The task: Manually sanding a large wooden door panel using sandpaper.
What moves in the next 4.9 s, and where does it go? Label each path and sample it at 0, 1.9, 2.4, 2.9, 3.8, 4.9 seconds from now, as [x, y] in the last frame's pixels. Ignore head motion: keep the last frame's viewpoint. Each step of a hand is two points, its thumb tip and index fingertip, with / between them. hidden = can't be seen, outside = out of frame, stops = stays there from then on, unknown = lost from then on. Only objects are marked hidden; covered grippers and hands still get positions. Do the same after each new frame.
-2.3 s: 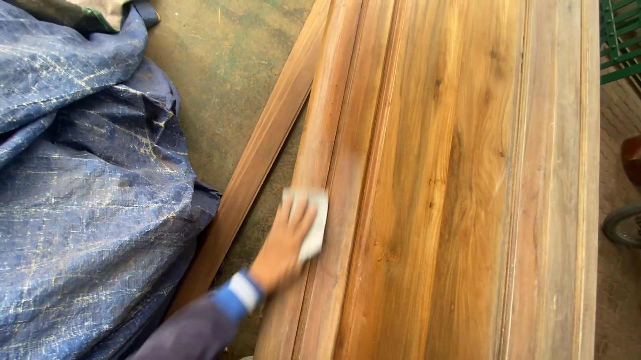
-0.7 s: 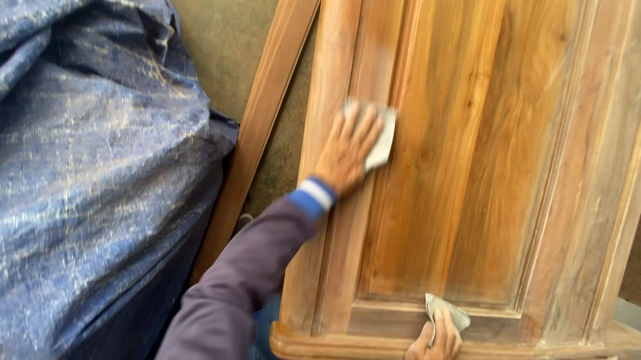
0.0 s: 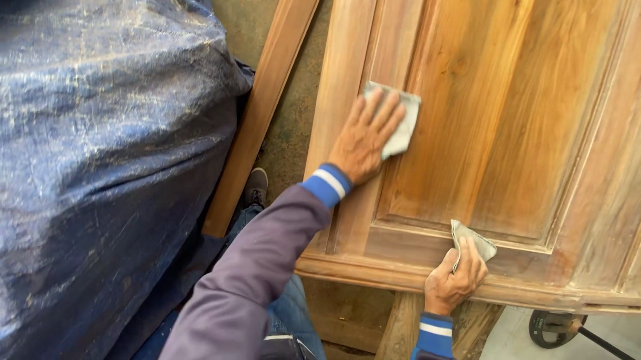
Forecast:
folded gray sandpaper with blue backing: [393, 118] outside outside [330, 160] [336, 220] [335, 164]
folded gray sandpaper: [471, 244] hidden hidden hidden [309, 154] [385, 124]
left hand: [374, 148]/[402, 110] [360, 30]/outside outside [327, 194]/[340, 155] [337, 238]/[339, 224] [335, 180]/[344, 151]

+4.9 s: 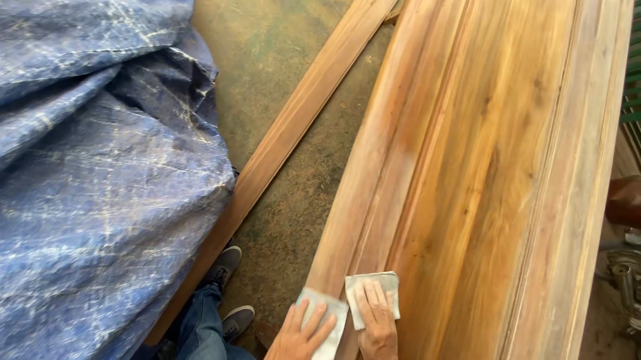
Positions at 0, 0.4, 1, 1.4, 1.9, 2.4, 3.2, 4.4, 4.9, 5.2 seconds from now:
folded gray sandpaper with blue backing: [322, 322] [376, 156] [377, 135] [324, 292] [335, 274] [339, 284] outside outside outside outside
folded gray sandpaper: [373, 297] [412, 160] [414, 140] [367, 305] [375, 278] [379, 285] outside outside outside outside
left hand: [320, 337]/[332, 312] [365, 186]/[388, 158] [370, 165]/[391, 135] [326, 300]/[341, 280] [325, 302]/[347, 271] [328, 318]/[349, 287] outside outside outside outside
right hand: [371, 309]/[363, 282] [402, 171]/[399, 151] [405, 151]/[393, 146] [356, 292]/[357, 275] [365, 287]/[362, 260] [367, 304]/[361, 278] outside outside outside outside

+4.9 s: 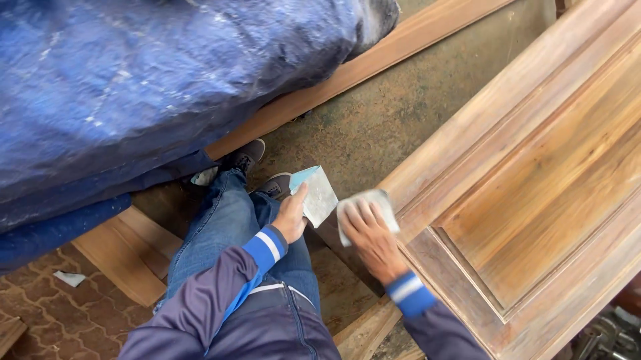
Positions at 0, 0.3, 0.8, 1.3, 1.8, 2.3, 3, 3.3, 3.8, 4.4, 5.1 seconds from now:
folded gray sandpaper with blue backing: [314, 194] [303, 185] [309, 191] [303, 178] [304, 178] [326, 177] [352, 190] stops
folded gray sandpaper: [367, 215] [359, 210] [366, 208] [370, 208] [377, 222] [394, 233] [386, 247] [436, 301] [446, 308] [462, 328] [376, 243]
left hand: [303, 185]/[316, 184] [290, 181]/[308, 192] [296, 184]/[314, 188] [293, 174]/[309, 174] [292, 172]/[308, 174] [318, 178]/[327, 184] [350, 196]/[347, 200] [352, 196]/[349, 198] [351, 194]/[348, 197] stops
right hand: [352, 232]/[342, 210] [352, 233]/[340, 212] [350, 220]/[348, 202] [353, 228]/[347, 207] [370, 237]/[364, 213] [372, 240]/[375, 226] [376, 248]/[381, 234] [417, 283]/[418, 274] [429, 293]/[432, 285] [442, 321]/[450, 306] [360, 239]/[365, 233]

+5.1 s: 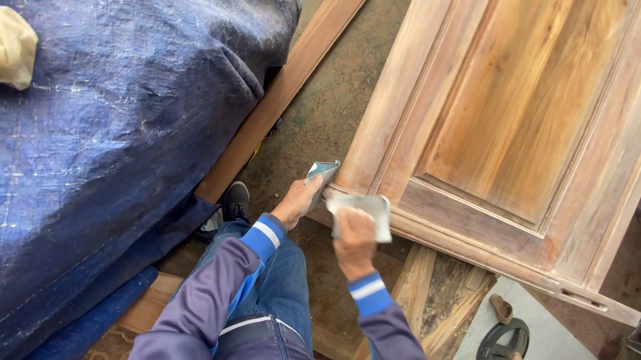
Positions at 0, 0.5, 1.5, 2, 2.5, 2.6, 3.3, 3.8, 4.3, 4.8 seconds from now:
folded gray sandpaper with blue backing: [322, 178] [294, 176] [271, 176] [431, 204] [422, 217] [424, 218] [424, 206] [425, 204] [428, 201] [432, 199]
folded gray sandpaper: [361, 216] [344, 196] [387, 212] [377, 280] [392, 244] [377, 243] [435, 252] [475, 265] [416, 238] [389, 226]
left hand: [319, 177]/[326, 184] [287, 169]/[300, 172] [269, 176]/[280, 171] [406, 214]/[438, 198] [399, 234]/[430, 223] [401, 228]/[434, 222] [402, 215]/[434, 208] [402, 209]/[433, 206] [401, 208]/[437, 199] [398, 202]/[438, 199]
right hand: [345, 220]/[345, 212] [333, 214]/[325, 196] [371, 229]/[361, 213] [379, 274]/[378, 262] [415, 256]/[404, 234] [405, 247]/[391, 235] [417, 255]/[430, 246] [438, 255]/[440, 251] [402, 245]/[404, 240] [374, 235]/[378, 229]

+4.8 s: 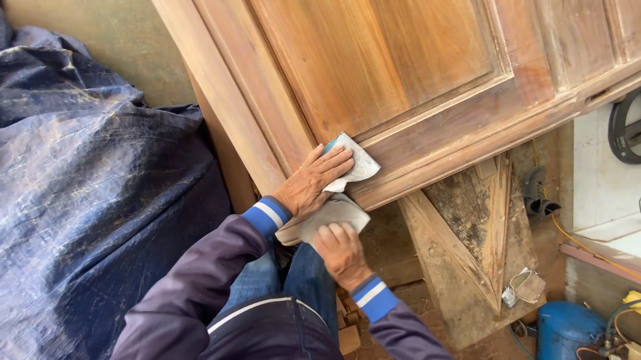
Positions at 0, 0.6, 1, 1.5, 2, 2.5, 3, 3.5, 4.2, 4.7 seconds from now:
folded gray sandpaper with blue backing: [349, 162] [342, 154] [264, 158] [315, 203] [327, 197] [228, 190] [251, 182] [242, 210] [325, 214] [345, 211]
folded gray sandpaper: [334, 218] [339, 210] [314, 217] [377, 209] [352, 246] [293, 241] [303, 224] [309, 234] [470, 106] [465, 109]
left hand: [324, 191]/[352, 158] [337, 184]/[345, 156] [268, 181]/[277, 171] [285, 209]/[307, 189] [296, 198]/[315, 180] [228, 205]/[226, 185] [257, 199]/[254, 179] [253, 225]/[244, 205] [321, 234]/[343, 204] [342, 232]/[367, 203]
right hand: [326, 238]/[324, 232] [335, 230]/[331, 227] [322, 232]/[317, 230] [369, 193]/[369, 194] [349, 233]/[339, 211] [301, 253]/[295, 253] [292, 250]/[290, 243] [323, 235]/[317, 237] [452, 116]/[456, 119] [450, 119]/[455, 122]

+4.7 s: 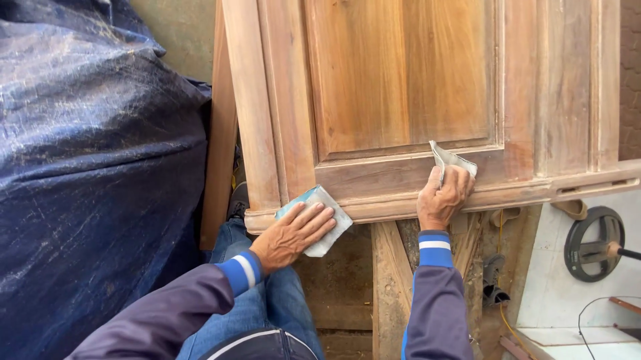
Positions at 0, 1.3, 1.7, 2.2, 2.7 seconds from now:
folded gray sandpaper with blue backing: [317, 220] [250, 231] [242, 220] [238, 219] [238, 227]
left hand: [306, 241]/[340, 218] [266, 248]/[246, 219] [249, 221]/[243, 215] [250, 233]/[236, 219] [251, 241]/[232, 224]

